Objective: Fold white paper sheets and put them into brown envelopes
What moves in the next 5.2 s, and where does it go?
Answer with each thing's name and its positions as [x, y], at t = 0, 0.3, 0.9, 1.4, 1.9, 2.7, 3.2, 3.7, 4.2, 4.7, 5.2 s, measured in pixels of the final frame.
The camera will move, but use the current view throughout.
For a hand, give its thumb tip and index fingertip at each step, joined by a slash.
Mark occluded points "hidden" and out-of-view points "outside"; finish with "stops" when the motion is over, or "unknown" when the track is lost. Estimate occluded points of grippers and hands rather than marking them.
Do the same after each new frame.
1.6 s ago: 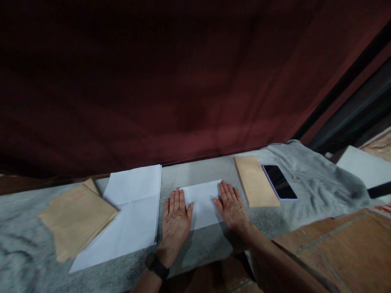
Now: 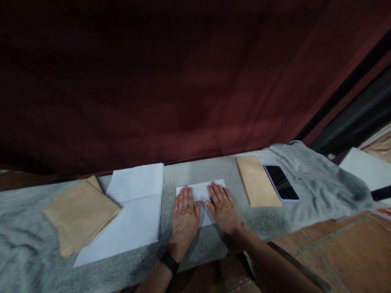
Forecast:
left hand: [195, 206]/[191, 191] [190, 205]/[185, 192] [204, 207]/[202, 190] [203, 208]/[203, 191] [200, 209]/[203, 192] [189, 203]/[184, 190] [189, 199]/[183, 188] [200, 205]/[203, 188] [198, 201]/[195, 187] [195, 202]/[189, 189] [201, 203]/[190, 189]
right hand: [208, 202]/[209, 187] [212, 202]/[215, 187] [213, 202]/[217, 187] [212, 200]/[216, 183] [204, 206]/[204, 191] [213, 201]/[218, 186] [217, 197]/[225, 182] [202, 201]/[202, 188] [206, 198]/[209, 185] [212, 198]/[216, 184] [217, 199]/[222, 185]

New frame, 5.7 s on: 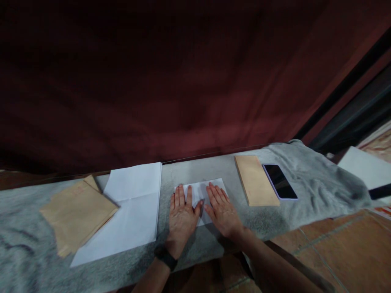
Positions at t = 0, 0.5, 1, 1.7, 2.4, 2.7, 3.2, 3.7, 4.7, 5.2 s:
folded white paper sheet: [202, 203] [203, 203] [202, 203] [202, 203] [202, 203] [202, 203] [202, 203] [201, 203] [202, 185] [208, 194]
left hand: [199, 202]/[189, 188] [198, 202]/[189, 188] [196, 202]/[185, 188] [200, 206]/[198, 191] [204, 212]/[206, 195] [203, 213]/[206, 196] [195, 208]/[191, 193] [181, 197]/[177, 187] [175, 187]/[182, 185] [192, 202]/[181, 184]
right hand: [207, 206]/[208, 188] [207, 209]/[208, 193] [210, 209]/[212, 192] [211, 209]/[213, 193] [204, 203]/[202, 190] [205, 203]/[202, 190] [205, 202]/[205, 187] [205, 202]/[207, 187] [216, 194]/[209, 182] [222, 187]/[220, 182]

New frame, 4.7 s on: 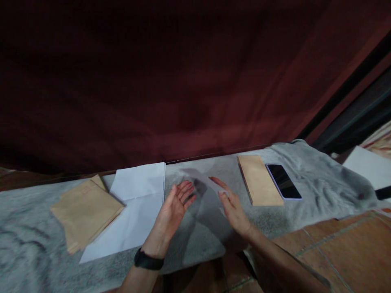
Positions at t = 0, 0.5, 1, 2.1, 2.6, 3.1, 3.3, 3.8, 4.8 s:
folded white paper sheet: [206, 184] [211, 193] [205, 203] [206, 205] stops
left hand: [179, 186]/[186, 184] [195, 201]/[185, 184] [184, 201]/[178, 178] [207, 210]/[209, 198] [206, 219]/[212, 207] [208, 229]/[217, 221] [209, 227]/[216, 224] [210, 224]/[214, 228] [205, 204]/[207, 193]
right hand: [219, 194]/[212, 181] [225, 186]/[223, 182] [231, 200]/[227, 183] [218, 194]/[211, 186] [205, 195]/[202, 189] [206, 199]/[202, 189] [207, 202]/[202, 193] [216, 216]/[203, 206] [217, 230]/[209, 233]

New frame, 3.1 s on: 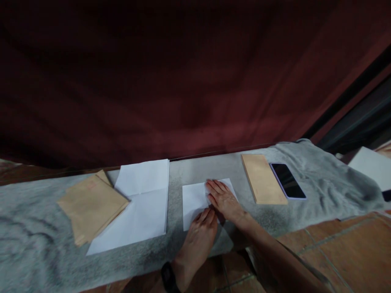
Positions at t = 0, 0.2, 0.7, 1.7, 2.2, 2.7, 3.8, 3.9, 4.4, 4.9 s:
left hand: [211, 226]/[220, 218] [212, 224]/[219, 221] [213, 221]/[217, 224] [209, 201]/[211, 191] [207, 204]/[210, 189] [204, 201]/[201, 187] [203, 203]/[198, 188] [203, 203]/[198, 188] [199, 204]/[199, 189] [197, 203]/[193, 189]
right hand: [210, 197]/[205, 186] [211, 199]/[205, 190] [219, 213]/[207, 203] [220, 226]/[213, 229] [213, 203]/[210, 190] [213, 201]/[213, 188] [222, 197]/[228, 181] [220, 196]/[225, 181] [209, 204]/[208, 190] [212, 203]/[214, 187]

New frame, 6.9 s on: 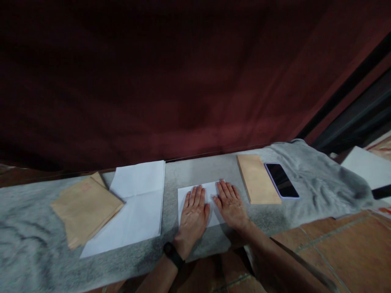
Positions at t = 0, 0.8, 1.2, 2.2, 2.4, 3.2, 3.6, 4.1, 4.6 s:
folded white paper sheet: [205, 205] [205, 205] [205, 205] [206, 204] [205, 204] [206, 205] [207, 202] [201, 196] [201, 199]
left hand: [206, 206]/[205, 191] [201, 205]/[201, 190] [197, 204]/[191, 189] [197, 204]/[190, 190] [197, 204]/[192, 190] [196, 209]/[204, 195] [199, 203]/[202, 191] [172, 185]/[172, 176] [179, 182]/[184, 180]
right hand: [216, 198]/[218, 185] [212, 203]/[210, 190] [219, 199]/[220, 185] [227, 191]/[226, 187] [224, 194]/[222, 193] [214, 199]/[210, 200] [219, 193]/[215, 195] [224, 208]/[208, 195] [217, 218]/[203, 210]

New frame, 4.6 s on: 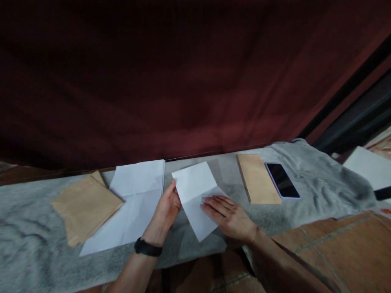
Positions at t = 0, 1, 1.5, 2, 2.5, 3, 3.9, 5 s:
folded white paper sheet: [200, 199] [197, 212] [200, 208] [200, 208] [201, 202] [201, 196] stops
left hand: [178, 181]/[183, 179] [198, 200]/[200, 187] [190, 195]/[195, 186] [182, 225]/[195, 210] [190, 224]/[188, 226] [187, 201]/[187, 207] [183, 201]/[182, 196] [206, 208]/[200, 191]
right hand: [217, 217]/[203, 210] [208, 241]/[199, 232] [225, 218]/[215, 216] [222, 221]/[213, 217] [221, 209]/[218, 210] [217, 195]/[217, 198] [211, 196]/[209, 185] [208, 203]/[203, 189]

